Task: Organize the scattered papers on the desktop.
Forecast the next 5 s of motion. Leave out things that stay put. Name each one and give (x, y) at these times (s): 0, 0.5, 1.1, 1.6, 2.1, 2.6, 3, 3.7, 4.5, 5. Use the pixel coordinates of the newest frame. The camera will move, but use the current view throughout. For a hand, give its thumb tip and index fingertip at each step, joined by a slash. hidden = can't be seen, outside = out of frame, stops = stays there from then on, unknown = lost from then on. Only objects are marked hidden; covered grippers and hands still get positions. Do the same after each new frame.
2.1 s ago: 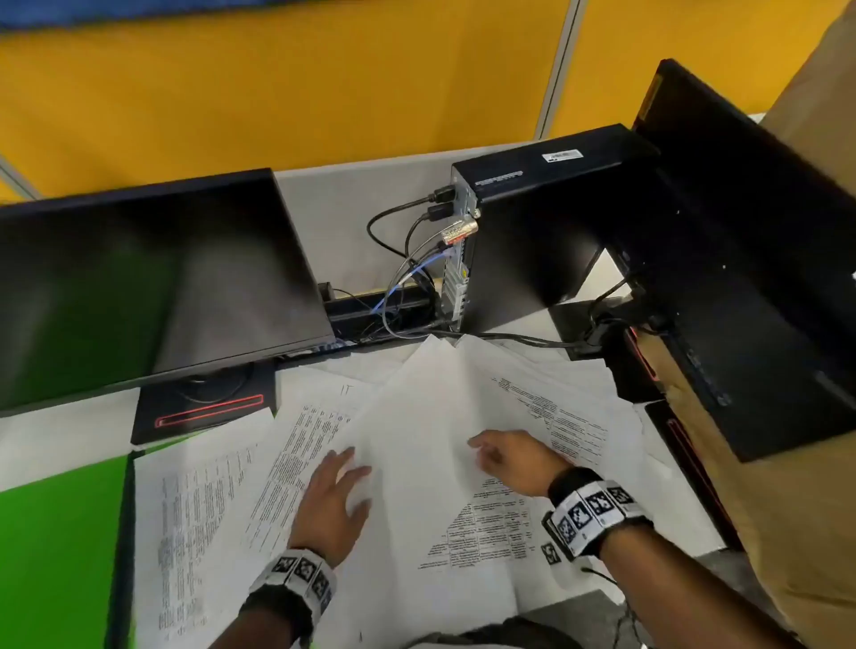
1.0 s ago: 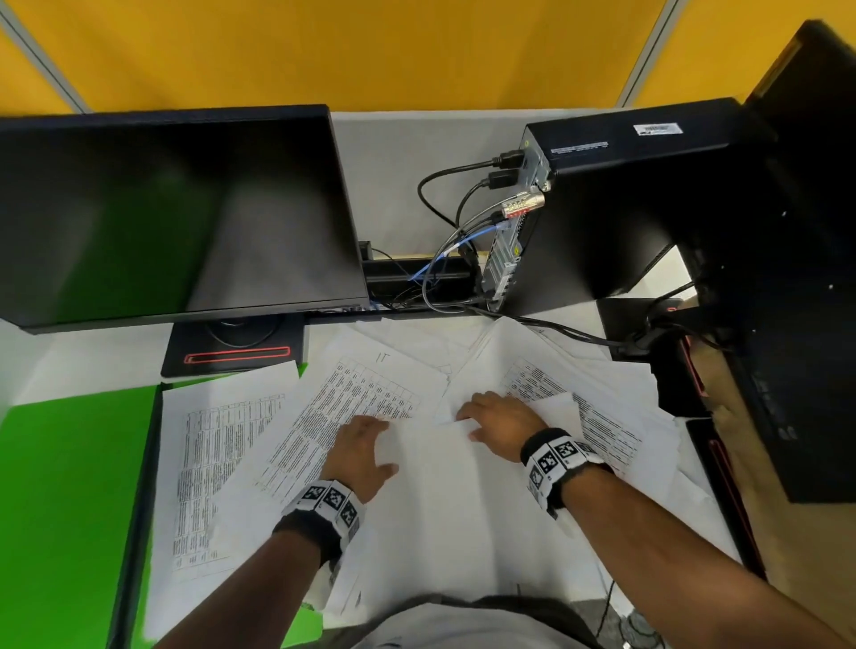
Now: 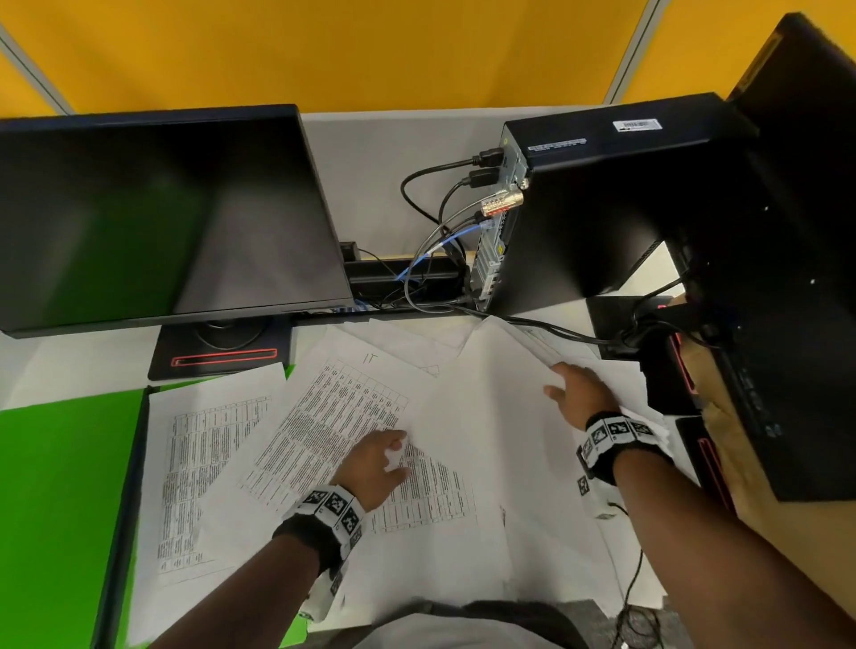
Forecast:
stack of white papers: (508, 448) (513, 451) (531, 421) (450, 407) (438, 453) (445, 462) (440, 466) (393, 479) (376, 485) (369, 485)
blank white sheets: hidden hidden hidden hidden hidden hidden (568, 407) (527, 443) (513, 460) (524, 425)
left hand: (410, 468)/(404, 431) (432, 450)/(424, 419) (440, 437)/(411, 405) (408, 363)/(386, 332) (396, 369)/(367, 313) (411, 364)/(394, 350) (409, 375)/(389, 360) (340, 417)/(326, 409) (322, 433)/(305, 425) (313, 433)/(308, 428)
right hand: (548, 388)/(552, 371) (534, 402)/(553, 366) (574, 365)/(571, 337) (493, 369)/(494, 343) (470, 365)/(496, 308) (465, 370)/(480, 329) (481, 386)/(495, 369) (548, 403)/(561, 367) (527, 423)/(546, 391) (552, 370)/(544, 349)

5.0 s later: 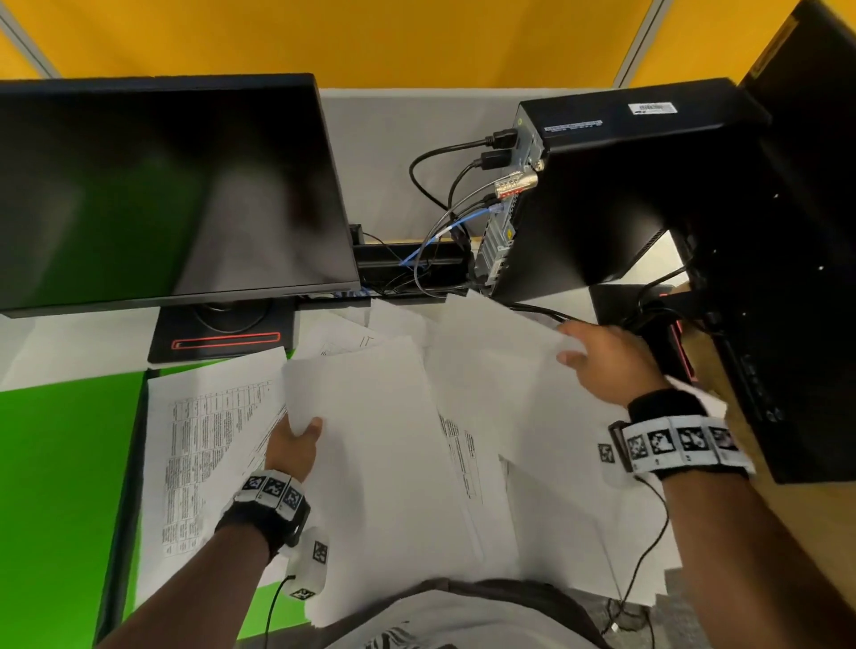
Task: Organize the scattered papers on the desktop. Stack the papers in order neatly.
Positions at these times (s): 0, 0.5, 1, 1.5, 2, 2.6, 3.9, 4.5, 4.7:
stack of white papers: (374, 468) (362, 490) (390, 472) (395, 470) (385, 460) (350, 476) (346, 481) (309, 489) (331, 502)
blank white sheets: (535, 408) (440, 354) hidden hidden hidden hidden hidden hidden hidden
sheets printed with a table: hidden hidden (479, 369) (479, 369) (478, 397) (455, 437) (481, 329) (402, 426) (368, 399)
left hand: (320, 417)/(314, 412) (292, 404)/(313, 407) (334, 409)/(327, 402) (347, 366)/(332, 353) (342, 428)/(325, 402) (294, 442)/(271, 426) (292, 437)/(267, 422) (283, 445)/(266, 424) (283, 443)/(262, 425)
right hand: (561, 355)/(553, 334) (519, 338)/(520, 310) (449, 436)/(464, 392) (453, 406)/(460, 396) (467, 426)/(487, 405) (477, 422)/(489, 415) (565, 307)/(571, 281) (440, 392)/(440, 356) (416, 381)/(411, 342)

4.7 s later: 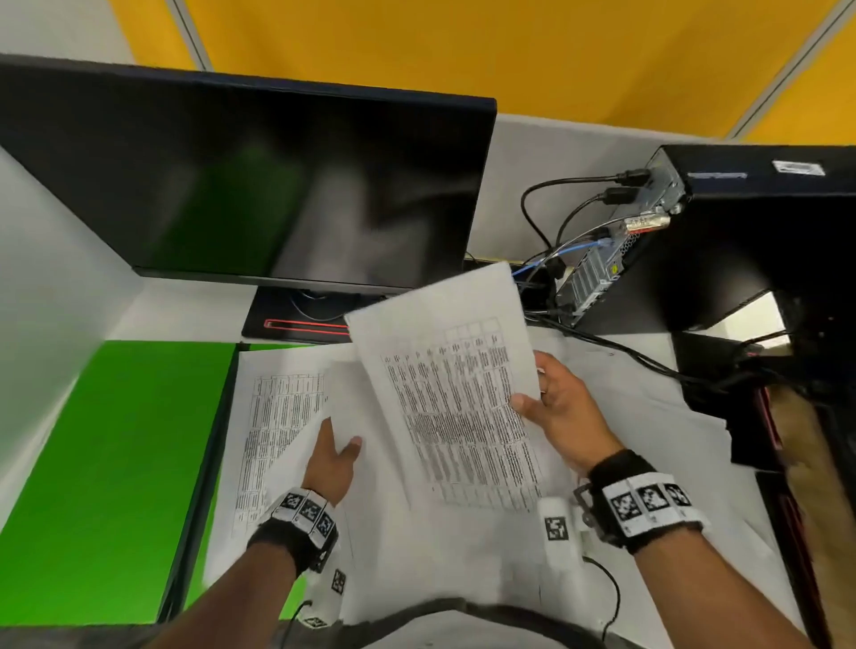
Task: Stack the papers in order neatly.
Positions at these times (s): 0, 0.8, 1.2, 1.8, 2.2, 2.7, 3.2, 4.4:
stack of white papers: (395, 502) (423, 474) (423, 471) (427, 472) (405, 469) (324, 492) (326, 492) (386, 486)
printed sheets marked IT: (404, 333) (404, 333) (404, 333) (404, 333) (412, 369) (424, 417) (416, 411) (400, 467)
left hand: (358, 435)/(338, 414) (368, 381)/(340, 352) (371, 371)/(352, 348) (396, 412)/(377, 389) (375, 424)/(355, 383) (285, 451)/(260, 421) (283, 450)/(259, 416) (334, 425)/(320, 403)
right hand: (512, 400)/(512, 360) (469, 426)/(479, 411) (456, 381)/(469, 351) (467, 393)/(491, 373) (495, 422)/(512, 409) (439, 432)/(459, 441) (451, 439)/(467, 410) (451, 437)/(456, 413)

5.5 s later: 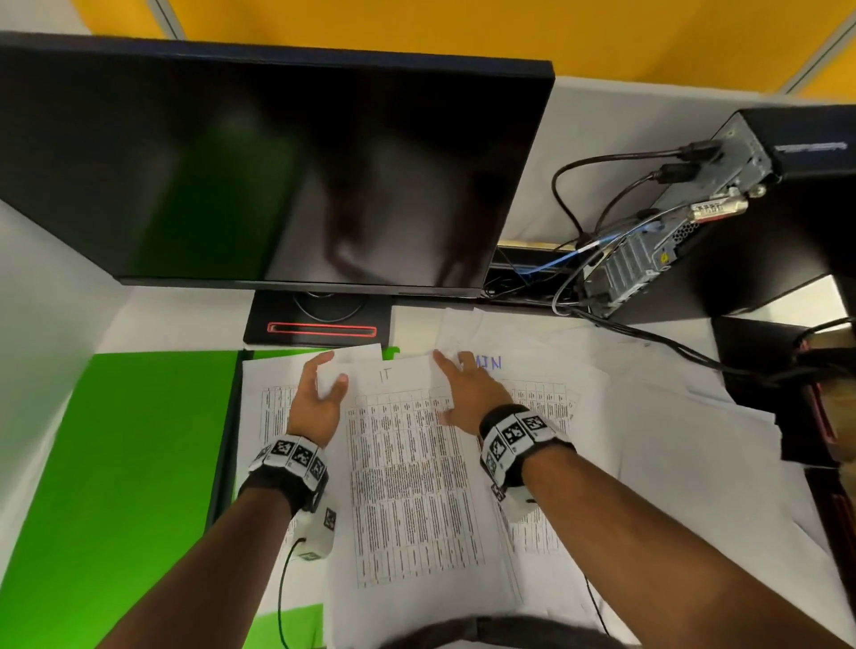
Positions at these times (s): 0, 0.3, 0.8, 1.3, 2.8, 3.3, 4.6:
stack of white papers: (415, 492) (414, 493) (402, 496) (411, 501) (365, 492) stops
printed sheets marked IT: (415, 484) (414, 489) (407, 490) (412, 494) (369, 479) stops
printed sheets marked ADMIN: (551, 422) (551, 422) (551, 422) (551, 422) (511, 453) (508, 448) (540, 424)
left hand: (344, 375)/(333, 353) (348, 397)/(345, 366) (355, 429)/(310, 403) (374, 474)/(350, 436) (327, 468)/(308, 436) stops
right hand: (442, 420)/(439, 352) (427, 407)/(471, 348) (428, 464)/(476, 414) (529, 464)/(578, 447) (540, 442)/(597, 446) (550, 450)/(567, 422) (581, 407)/(584, 374)

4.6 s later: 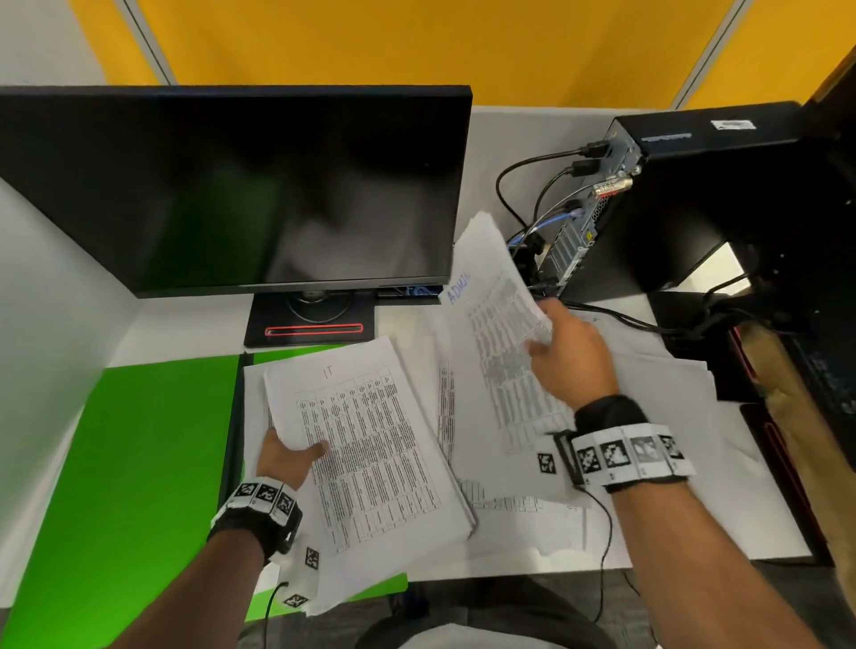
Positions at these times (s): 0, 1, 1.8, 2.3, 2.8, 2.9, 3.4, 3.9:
stack of white papers: (364, 468) (358, 480) (378, 456) (380, 459) (380, 461) (380, 459) (376, 466) (373, 471)
printed sheets marked ADMIN: (502, 361) (381, 449) (376, 449) (379, 451) (379, 454) (379, 451) (376, 462) (373, 468)
loose bundle of printed sheets: hidden (503, 409) (503, 409) (503, 409) (503, 409) (503, 409) (490, 424) (484, 427)
left hand: (329, 445)/(306, 423) (299, 422)/(293, 428) (294, 374)/(273, 361) (295, 370)/(287, 358) (301, 375)/(273, 363) (302, 384)/(257, 373) (328, 431)/(310, 421) (330, 437)/(309, 423)
right hand: (532, 343)/(531, 318) (414, 414)/(439, 378) (421, 438)/(418, 376) (415, 414)/(424, 398) (397, 387)/(403, 354) (397, 388)/(402, 354) (508, 418)/(560, 417) (503, 420)/(548, 417)

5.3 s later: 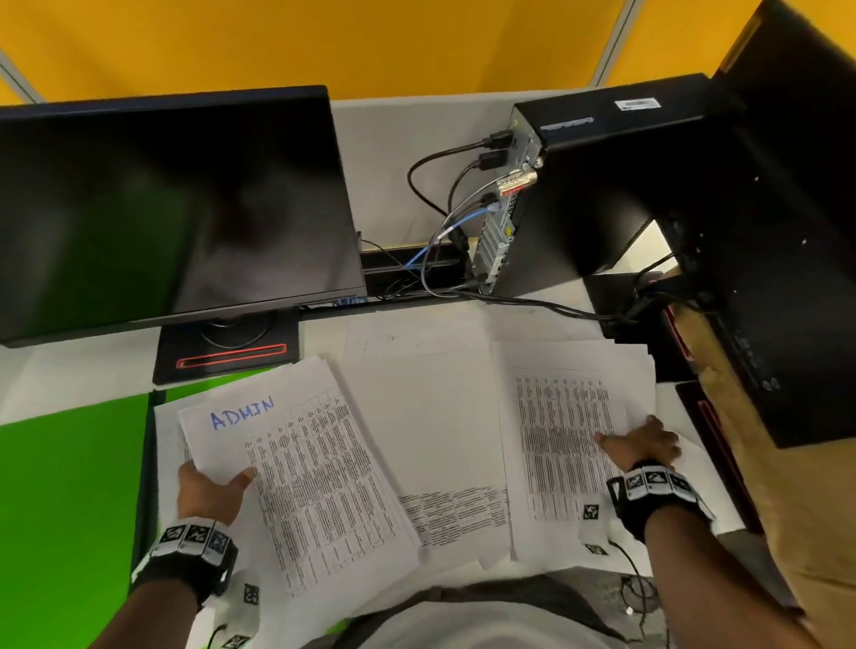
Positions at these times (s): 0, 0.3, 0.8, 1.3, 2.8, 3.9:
stack of white papers: (305, 498) (300, 494) (302, 492) (300, 493) (302, 515) (389, 454)
printed sheets marked ADMIN: (305, 495) (300, 494) (302, 492) (300, 493) (302, 515) (389, 454)
loose bundle of printed sheets: (568, 444) (571, 446) (561, 453) (582, 418) (415, 446) (539, 340)
left hand: (257, 473)/(211, 465) (253, 475)/(208, 459) (258, 477)/(209, 459) (255, 476)/(206, 464) (255, 479)/(212, 467) (356, 433)/(334, 405)
right hand: (595, 440)/(652, 424) (586, 432)/(663, 432) (605, 429)/(617, 409) (623, 386)/(621, 369) (404, 390)/(391, 369) (599, 296)/(594, 266)

